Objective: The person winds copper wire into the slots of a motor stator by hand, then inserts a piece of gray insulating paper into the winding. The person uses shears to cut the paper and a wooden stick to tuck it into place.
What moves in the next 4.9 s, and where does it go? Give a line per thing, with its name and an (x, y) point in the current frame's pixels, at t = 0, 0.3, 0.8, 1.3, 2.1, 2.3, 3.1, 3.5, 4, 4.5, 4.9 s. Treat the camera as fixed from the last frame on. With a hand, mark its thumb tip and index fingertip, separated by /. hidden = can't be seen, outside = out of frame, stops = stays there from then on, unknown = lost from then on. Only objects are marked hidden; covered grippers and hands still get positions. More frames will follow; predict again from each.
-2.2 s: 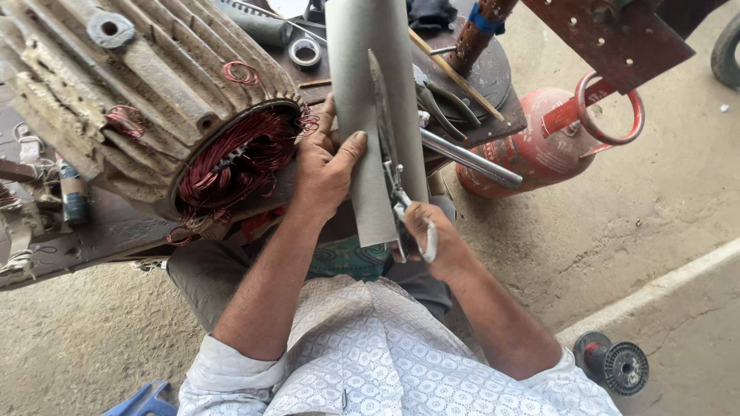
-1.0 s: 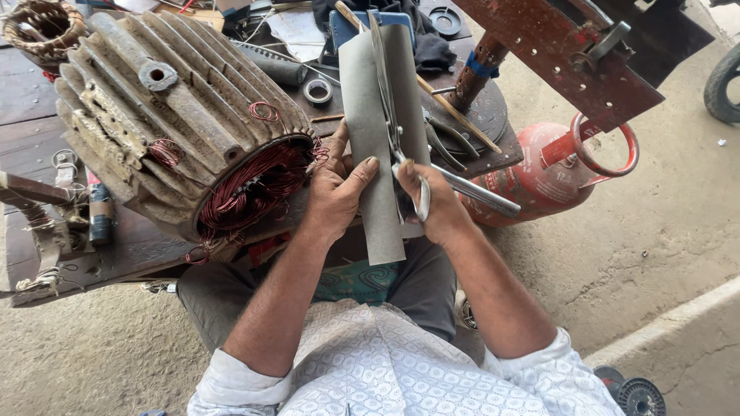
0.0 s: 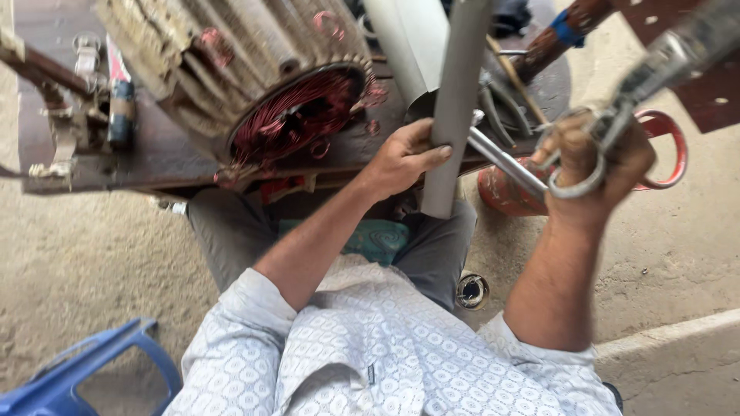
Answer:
metal shears: (665, 60) (494, 184) (471, 238) (449, 201) (444, 198) (444, 194) (486, 88) (486, 115) stops
short gray paper piece: (443, 173) (378, 198) (368, 190) (373, 183) (374, 183) (375, 187) (425, 185) (411, 175) (384, 214) (295, 262) (308, 258)
longer curled gray paper strip: (465, 58) (448, 102) (465, 135) (466, 120) (453, 105) (447, 124) (447, 124) (447, 124) (449, 121) (470, 98) (470, 98)
left hand: (447, 159)/(451, 141) (403, 170)/(409, 162) (407, 162)/(407, 166) (407, 153)/(409, 147) (403, 150)/(403, 150) (403, 151)/(402, 152) (453, 158)/(450, 147) (422, 143)/(427, 144) (388, 188)/(393, 192) (283, 230)/(286, 227) (308, 256)/(309, 240)
right hand: (548, 142)/(545, 143) (498, 228)/(494, 216) (469, 276)/(476, 265) (456, 249)/(469, 241) (452, 244)/(464, 243) (454, 240)/(468, 236) (482, 132)/(500, 130) (466, 128)/(475, 124) (429, 161)/(437, 138) (459, 139)/(463, 121) (443, 133)/(449, 132)

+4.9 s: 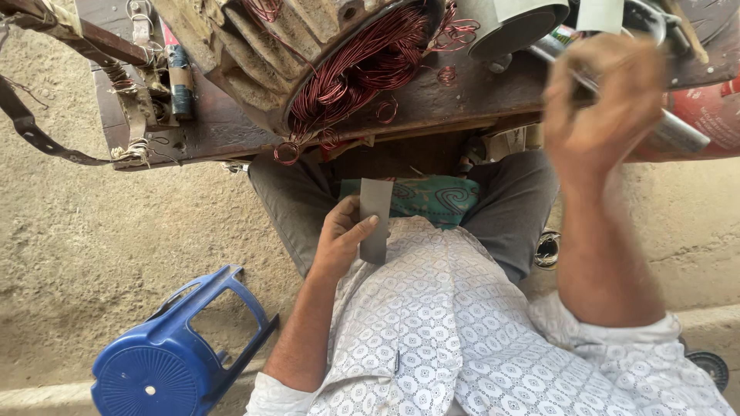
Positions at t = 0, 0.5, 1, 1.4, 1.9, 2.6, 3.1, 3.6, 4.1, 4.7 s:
short gray paper piece: (375, 220) (372, 202) (382, 191) (379, 191) (368, 161) (366, 156) (370, 156) (366, 155) (364, 154) (380, 151)
left hand: (374, 217)/(375, 200) (375, 199)/(368, 164) (374, 212)/(366, 177) (370, 215)/(364, 179) (352, 186)/(340, 157) (342, 178)/(330, 167) (349, 186)/(341, 176) (348, 172)/(337, 161) (343, 167)/(333, 159) (368, 168)/(363, 159)
right hand: (543, 70)/(551, 68) (385, 178)/(387, 160) (393, 166)/(390, 156) (395, 160)/(401, 153) (397, 127)/(396, 132) (394, 109)/(396, 120) (394, 110)/(398, 118) (399, 107)/(396, 103) (395, 107)/(387, 103) (390, 100)/(380, 105)

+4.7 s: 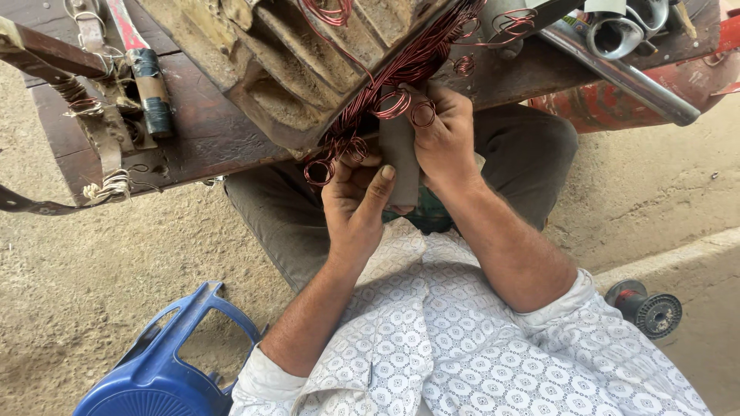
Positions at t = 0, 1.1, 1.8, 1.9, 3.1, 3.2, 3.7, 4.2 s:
short gray paper piece: (398, 154) (378, 155) (384, 156) (386, 163) (376, 175) (399, 174) (420, 183) (422, 159)
left hand: (387, 174)/(378, 164) (358, 181)/(370, 193) (373, 188)/(379, 203) (380, 201)/(387, 214) (345, 205)/(361, 218) (345, 194)/(357, 193) (352, 147)/(348, 160) (330, 177)/(357, 159)
right hand: (409, 98)/(391, 104) (386, 96)/(377, 102) (388, 110)/(387, 128) (383, 117)/(387, 137) (389, 155)/(389, 136) (391, 159)/(397, 137) (405, 180)/(415, 150) (403, 165)/(416, 122)

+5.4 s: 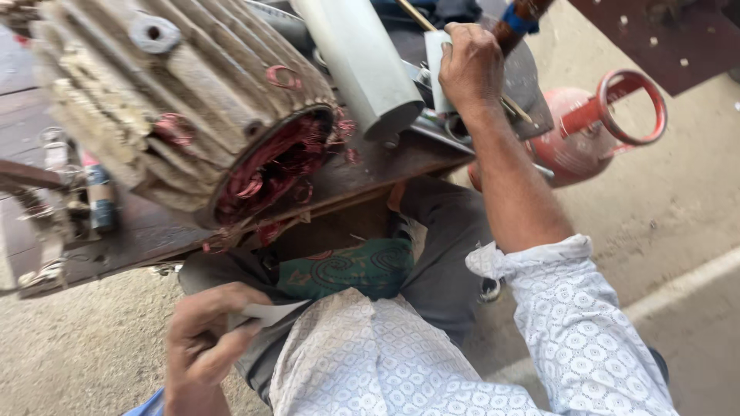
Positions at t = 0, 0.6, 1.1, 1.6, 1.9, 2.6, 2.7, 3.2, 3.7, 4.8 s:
short gray paper piece: (269, 313) (270, 312) (327, 288) (234, 346) (284, 327) (327, 284) (329, 278) (365, 257) (376, 217) (388, 174)
wooden stick: (425, 23) outside (392, 80) (388, 192) (385, 263) (397, 319) (385, 308) (387, 271) (388, 224) (405, 136)
left hand: (251, 328)/(256, 314) (255, 328)/(264, 313) (307, 314)/(310, 299) (227, 333)/(244, 322) (273, 312)/(289, 308) (322, 255)/(350, 261) (324, 250)/(346, 264) (359, 230)/(365, 248) (367, 190)/(374, 206) (379, 147)/(391, 136)
right hand: (439, 47)/(445, 30) outside unknown

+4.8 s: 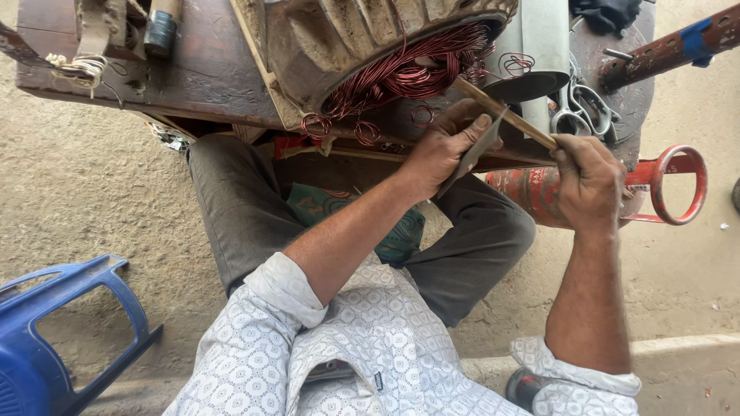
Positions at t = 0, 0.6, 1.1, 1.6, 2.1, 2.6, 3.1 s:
short gray paper piece: (475, 151) (465, 140) (435, 150) (448, 187) (452, 195) (441, 176) (422, 162)
wooden stick: (515, 120) (486, 146) (440, 216) (461, 208) (454, 216) (441, 210) (475, 256)
left hand: (485, 120)/(498, 113) (443, 101)/(467, 125) (425, 111)/(444, 133) (449, 148)/(445, 167) (450, 152)/(449, 169) (434, 136)/(441, 148) (433, 123)/(449, 152)
right hand: (559, 143)/(555, 138) (474, 141)/(472, 139) (451, 178)/(434, 170) (460, 213)/(452, 210) (461, 242)/(452, 234) (446, 244)/(446, 233) (487, 285)/(473, 250)

